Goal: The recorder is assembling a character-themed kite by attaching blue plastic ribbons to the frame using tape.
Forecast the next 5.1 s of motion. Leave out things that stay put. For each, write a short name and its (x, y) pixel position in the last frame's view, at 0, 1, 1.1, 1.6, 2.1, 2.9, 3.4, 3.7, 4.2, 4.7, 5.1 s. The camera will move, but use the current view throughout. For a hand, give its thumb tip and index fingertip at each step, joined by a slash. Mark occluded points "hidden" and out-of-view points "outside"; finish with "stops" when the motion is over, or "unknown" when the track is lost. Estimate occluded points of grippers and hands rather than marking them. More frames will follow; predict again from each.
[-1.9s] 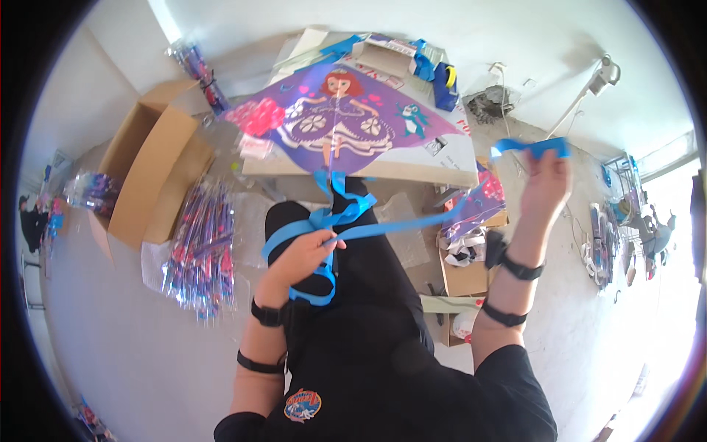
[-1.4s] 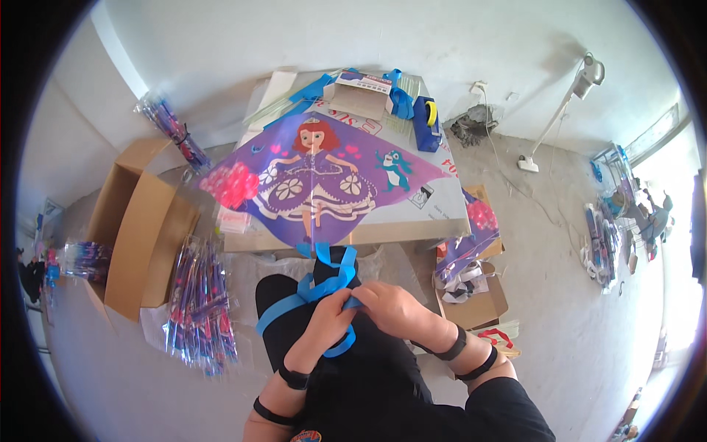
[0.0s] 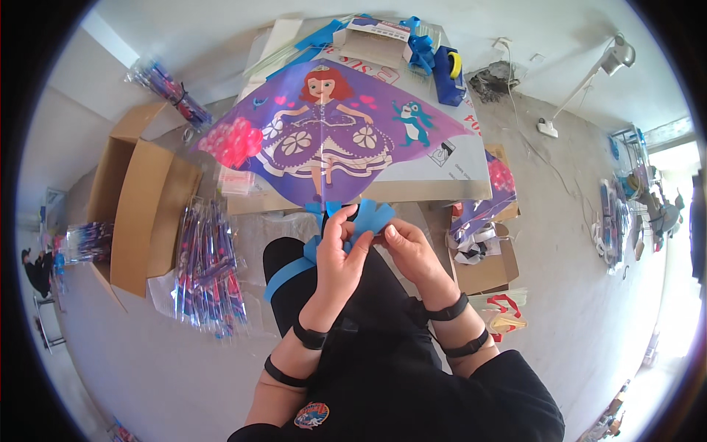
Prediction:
blue plastic ribbon: (373, 219) (407, 274) (407, 272) (406, 277) (416, 267) (433, 197) (442, 192) (442, 193) (441, 194) (449, 189) (447, 190)
left hand: (367, 233)/(355, 210) (400, 272)/(406, 261) (412, 282)/(410, 264) (403, 242)/(405, 244) (408, 227)/(413, 234) (410, 198)/(407, 191) (441, 178)/(441, 173) (448, 172)/(448, 167) (450, 169)/(450, 167) (453, 167)/(452, 165) (452, 167)/(453, 161)
right hand: (386, 225)/(370, 227) (432, 261)/(427, 248) (434, 260)/(431, 246) (428, 236)/(431, 219) (433, 221)/(430, 213) (462, 148)/(466, 147) (457, 148)/(464, 142) (457, 147)/(464, 141) (456, 147)/(464, 142) (460, 148)/(467, 144) (460, 153)/(459, 143)

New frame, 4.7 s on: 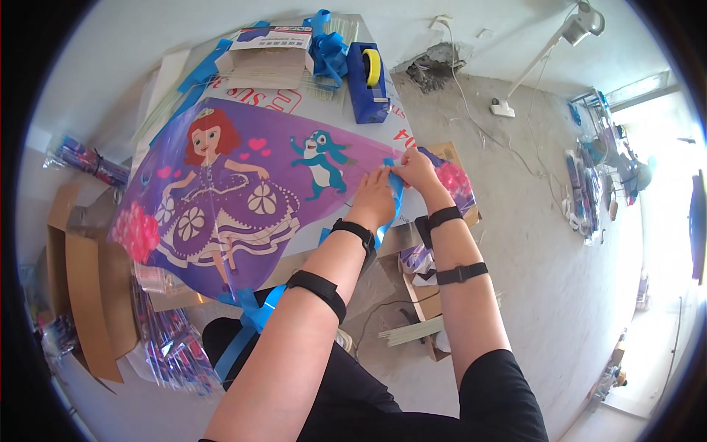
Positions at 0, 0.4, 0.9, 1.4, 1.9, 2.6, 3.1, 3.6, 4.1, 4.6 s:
left hand: (387, 199)/(386, 193) (386, 198)/(387, 188) (384, 196)/(385, 182) (384, 197)/(386, 183) (388, 195)/(387, 189) (385, 197)/(386, 176) (383, 197)/(384, 188) (385, 197)/(386, 189) unknown
right hand: (393, 171)/(402, 163) (394, 178)/(391, 164) (389, 178)/(388, 165) (388, 178)/(389, 164) (392, 100)/(394, 103) (378, 104)/(379, 107) (394, 137)/(393, 137) (388, 157)/(392, 147) (387, 157)/(398, 148) (383, 160)/(394, 159)

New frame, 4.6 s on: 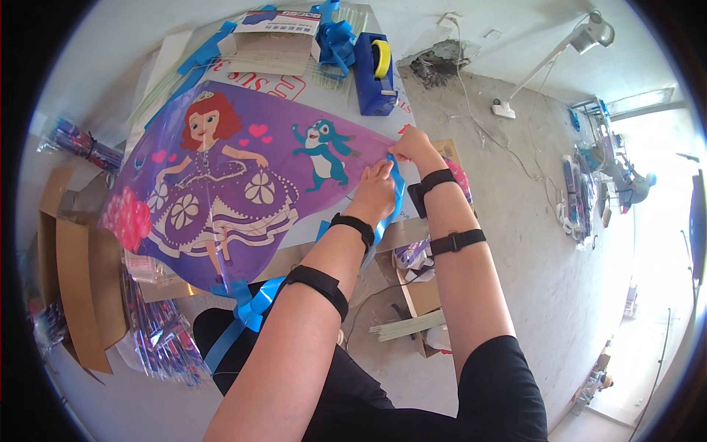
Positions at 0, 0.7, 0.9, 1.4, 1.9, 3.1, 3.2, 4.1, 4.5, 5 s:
purple princess kite: (222, 185) (227, 183) (221, 185) (217, 182) (214, 189) (222, 184) (222, 183) (165, 197) (140, 206) (152, 206)
blue plastic ribbon: (384, 224) (393, 217) (384, 221) (328, 229) stops
blue plastic ribbon: (224, 343) (224, 343) (224, 343) (216, 354) (226, 326) (160, 325) (164, 332) (194, 320) (173, 322) (152, 336)
left hand: (386, 192)/(387, 184) (389, 195)/(393, 184) (385, 201)/(386, 189) (232, 318)/(234, 316) (187, 338)/(190, 337) (70, 345)/(74, 337) (71, 343)/(75, 339) (118, 237)/(117, 236) (95, 259)/(94, 251) (89, 308)/(93, 296)
right hand: (388, 153)/(399, 153) (391, 151)/(408, 151) (389, 145)/(407, 146) (324, 191)/(326, 166) (307, 212)/(308, 183) (329, 210)/(325, 185) (325, 209)/(323, 184) (178, 228)/(169, 212) (149, 257)/(143, 241) (89, 297)/(87, 285)

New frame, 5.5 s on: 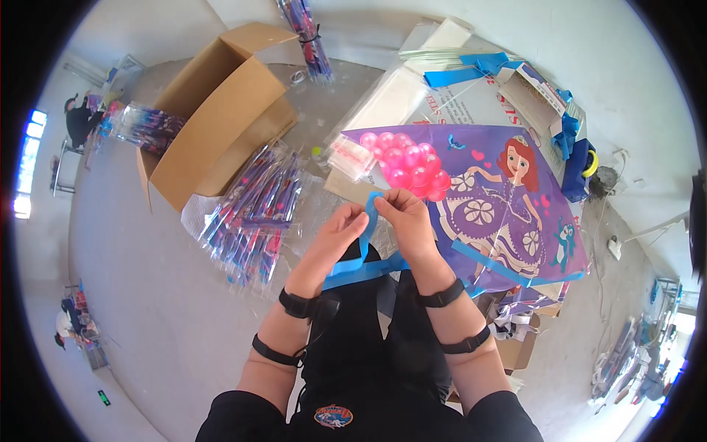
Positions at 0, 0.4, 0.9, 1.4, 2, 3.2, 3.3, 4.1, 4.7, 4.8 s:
blue plastic ribbon: (351, 265) (347, 253) (342, 253) (342, 253) (341, 255) (342, 258) (339, 257) (335, 268) stops
left hand: (363, 214)/(371, 213) (351, 165)/(349, 169) (355, 153)/(348, 159) (355, 155)/(347, 159) (351, 165)/(359, 149) (354, 166)/(362, 150) (351, 166)/(359, 149) (347, 164)/(352, 151) stops
right hand: (378, 200)/(378, 201) (389, 182)/(393, 167) (385, 183)/(383, 166) (369, 163)/(364, 147) (367, 164)/(364, 148) (385, 159)/(385, 145) (390, 160)/(390, 147) (582, 189)/(580, 190) (580, 195)/(581, 195) (577, 193)/(577, 193)

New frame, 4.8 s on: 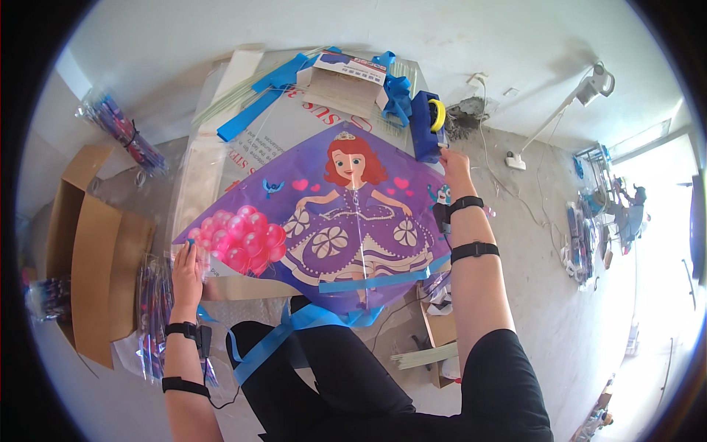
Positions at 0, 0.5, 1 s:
left hand: (192, 263)/(190, 248) (197, 266)/(195, 245) (207, 266)/(200, 241)
right hand: (437, 147)/(438, 147) (382, 156)/(381, 156) (198, 230)/(202, 219)

